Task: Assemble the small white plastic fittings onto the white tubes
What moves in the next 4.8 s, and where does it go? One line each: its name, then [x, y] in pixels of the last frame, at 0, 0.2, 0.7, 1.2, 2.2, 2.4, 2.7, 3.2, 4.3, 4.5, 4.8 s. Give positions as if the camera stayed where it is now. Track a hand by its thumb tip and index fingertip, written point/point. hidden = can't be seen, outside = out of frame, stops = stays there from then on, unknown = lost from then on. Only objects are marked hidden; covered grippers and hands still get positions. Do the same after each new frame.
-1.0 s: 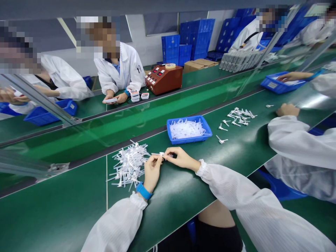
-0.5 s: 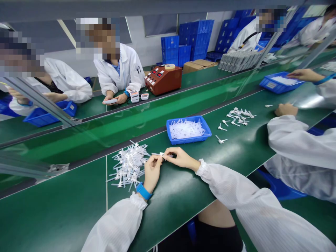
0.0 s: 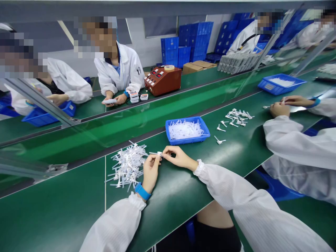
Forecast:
left hand: [159, 156]/[161, 158] [159, 156]/[160, 156] [159, 155]/[160, 157] [158, 156]/[160, 158] [158, 156]/[160, 158] [157, 155]/[160, 156] [152, 155]/[157, 151] [158, 156]/[160, 156] [158, 157]/[159, 159] stops

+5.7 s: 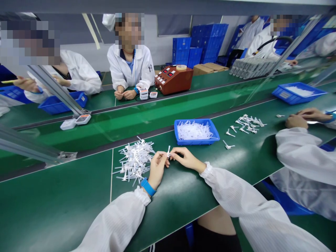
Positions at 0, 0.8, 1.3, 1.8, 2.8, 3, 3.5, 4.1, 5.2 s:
white plastic fitting with tubes: [169, 154] [169, 156] [169, 156] [168, 154] [151, 146] hidden hidden hidden hidden
white plastic fitting with stem: [228, 146] [228, 146] [228, 146] [228, 146] [228, 146] [228, 146] [228, 146] [220, 159] hidden
left hand: [167, 154]/[168, 156] [168, 155]/[168, 158] [168, 155]/[168, 159] [167, 154]/[168, 156] [181, 173]/[174, 188] [184, 178]/[177, 194] [185, 180]/[175, 190] [189, 178]/[181, 190] [178, 160]/[175, 156]
right hand: [171, 155]/[170, 159] [170, 157]/[171, 162] [170, 157]/[172, 162] [173, 150]/[174, 161] [156, 148]/[155, 152] [145, 146]/[143, 146] [196, 152]/[196, 147] [223, 159]/[221, 160] [174, 144]/[172, 154]

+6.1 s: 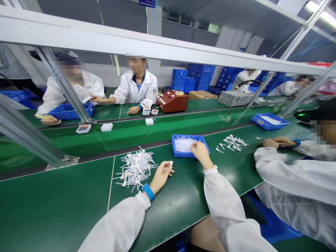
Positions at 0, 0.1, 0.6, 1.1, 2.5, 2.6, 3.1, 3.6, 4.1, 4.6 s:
white plastic fitting with stem: [171, 163] [170, 163] [170, 164] [171, 163] [162, 155] [162, 154] [163, 155] [167, 156] stops
thin white tube: hidden hidden hidden [189, 144] [169, 158] stops
left hand: [173, 166]/[172, 164] [173, 166]/[171, 164] [172, 166]/[171, 165] [173, 166]/[172, 165] [164, 159]/[161, 159] [164, 159]/[161, 159] [165, 159]/[162, 160] [167, 161]/[165, 160] stops
right hand: [192, 145]/[192, 145] [191, 146]/[192, 146] [192, 142]/[191, 142] [189, 144]/[189, 144] [170, 159]/[170, 161] stops

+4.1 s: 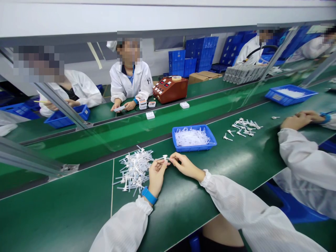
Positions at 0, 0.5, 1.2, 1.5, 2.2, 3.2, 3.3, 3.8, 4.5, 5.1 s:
thin white tube: [169, 159] [168, 159] [163, 156] [162, 156] [166, 157] stops

